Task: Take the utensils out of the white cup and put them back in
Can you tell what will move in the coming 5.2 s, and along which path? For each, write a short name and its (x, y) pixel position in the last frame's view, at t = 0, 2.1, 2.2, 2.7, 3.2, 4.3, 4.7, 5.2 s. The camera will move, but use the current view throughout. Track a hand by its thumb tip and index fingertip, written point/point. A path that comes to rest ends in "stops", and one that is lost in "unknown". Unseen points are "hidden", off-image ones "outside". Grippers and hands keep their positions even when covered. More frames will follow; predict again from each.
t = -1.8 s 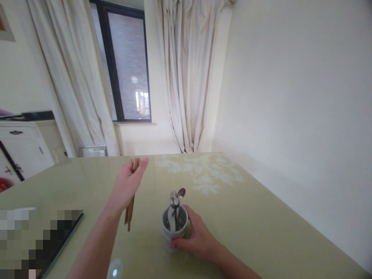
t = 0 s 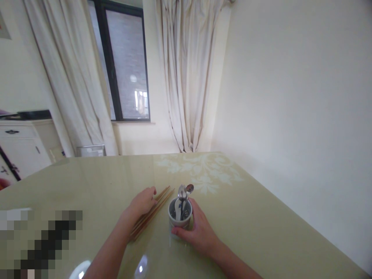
bundle of wooden chopsticks: (151, 212) (158, 212) (161, 212) stops
large metal spoon: (182, 201) (182, 201) (182, 201) (171, 186) (149, 188) (152, 197) (154, 203) (154, 203)
slim metal spoon: (186, 199) (186, 200) (186, 200) (186, 200) (186, 200) (184, 202) (142, 187) (150, 196)
left hand: (154, 201)/(155, 196) (172, 199)/(173, 193) (174, 186)/(177, 188) (163, 166)/(163, 172) (156, 184)/(153, 182) (190, 188)/(188, 188) (152, 166)/(151, 168) (153, 190)/(154, 191)

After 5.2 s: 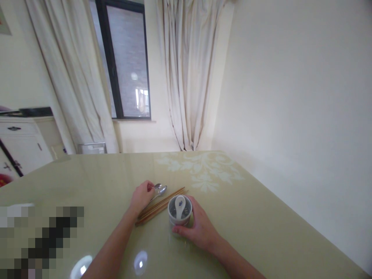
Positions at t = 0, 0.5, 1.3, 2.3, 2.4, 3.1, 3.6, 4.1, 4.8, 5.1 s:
white utensil cup: (180, 215) (180, 215) (180, 215) (177, 198) (176, 196) (179, 195) stops
slim metal spoon: (150, 194) (148, 196) (142, 203) stops
white ceramic spoon: (180, 205) (180, 205) (144, 186) (149, 194) stops
left hand: (153, 188)/(154, 189) (180, 195)/(180, 194) (148, 181)/(150, 178) (148, 190)/(150, 189) (148, 187)/(150, 187) (158, 208)/(162, 207) (168, 211)/(168, 218) (184, 248)/(190, 240) (133, 196)/(128, 194) (139, 194)/(133, 193)
right hand: (173, 231)/(179, 200) (174, 230)/(178, 199) (174, 232)/(179, 200) (178, 211)/(181, 192) (177, 209)/(181, 191) (179, 205)/(183, 191) (186, 199)/(190, 202) (167, 230)/(161, 223) (194, 194)/(186, 197) (195, 192)/(188, 194)

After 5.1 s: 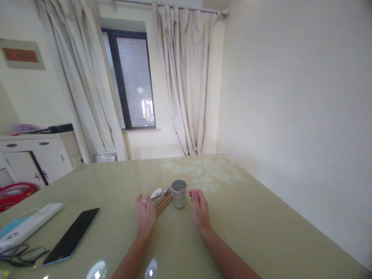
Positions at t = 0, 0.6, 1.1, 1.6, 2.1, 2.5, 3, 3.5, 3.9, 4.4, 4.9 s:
white utensil cup: (179, 194) (179, 194) (180, 190) (184, 203) (181, 209) stops
wooden chopstick: hidden hidden hidden hidden hidden (169, 189) (186, 189) (191, 185) (187, 189) (185, 186) (185, 186)
wooden chopstick: hidden hidden hidden hidden hidden hidden hidden hidden hidden (165, 184) (196, 178)
left hand: (146, 195)/(141, 195) (150, 195)/(144, 191) (172, 210)/(172, 194) (163, 209)/(166, 212) (164, 210)/(164, 215) (161, 201)/(163, 203) (169, 213)/(173, 207) (162, 209)/(164, 212) (163, 210)/(164, 214) (158, 200)/(161, 201) (163, 202)/(167, 204)
right hand: (194, 191)/(188, 194) (196, 190)/(192, 192) (181, 203)/(187, 187) (185, 219)/(187, 196) (180, 228)/(181, 204) (194, 205)/(186, 194) (185, 187)/(182, 190) (190, 184)/(190, 192) (187, 189)/(186, 195) (189, 189)/(187, 196) (200, 175)/(199, 183)

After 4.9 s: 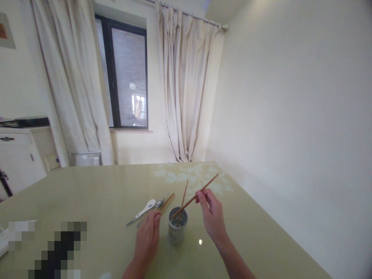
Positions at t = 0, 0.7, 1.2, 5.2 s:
wooden chopstick: (195, 196) (184, 204) (184, 204) hidden
left hand: (158, 217)/(161, 217) (156, 223)/(157, 226) (152, 214)/(154, 217) (154, 218)/(156, 221)
right hand: (199, 193)/(197, 200) (189, 200)/(186, 207) (187, 204)/(183, 210) unknown

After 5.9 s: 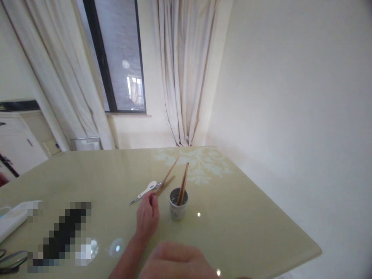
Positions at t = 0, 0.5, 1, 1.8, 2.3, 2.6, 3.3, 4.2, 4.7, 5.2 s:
wooden chopstick: (166, 178) (181, 193) (194, 182) hidden hidden hidden hidden hidden hidden hidden
wooden chopstick: hidden hidden hidden (165, 191) (167, 185) (198, 193) hidden hidden hidden hidden
wooden chopstick: hidden hidden hidden hidden hidden (157, 195) (161, 190) (195, 194) (191, 189) (192, 189)
left hand: (154, 196)/(156, 193) (164, 212)/(166, 207) (155, 196)/(157, 197) (156, 200)/(159, 201) (156, 198)/(159, 197) (168, 208)/(172, 202) (159, 198)/(161, 195) (165, 207)/(170, 201) (148, 203)/(153, 196) (155, 196)/(156, 200)

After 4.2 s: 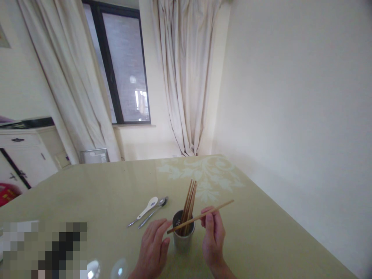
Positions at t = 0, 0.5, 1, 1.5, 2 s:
large metal spoon: (153, 212) (153, 212) (158, 213) (176, 221) (191, 218)
wooden chopstick: (201, 216) (196, 210) (197, 208) (190, 203) hidden
left hand: (166, 232)/(171, 223) (148, 223)/(154, 215) (156, 216)/(158, 220) (171, 230)/(174, 222) (164, 228)/(169, 217)
right hand: (209, 214)/(202, 215) (197, 208)/(194, 216) (195, 208)/(194, 212) (195, 209)/(190, 204) (209, 211)/(204, 213)

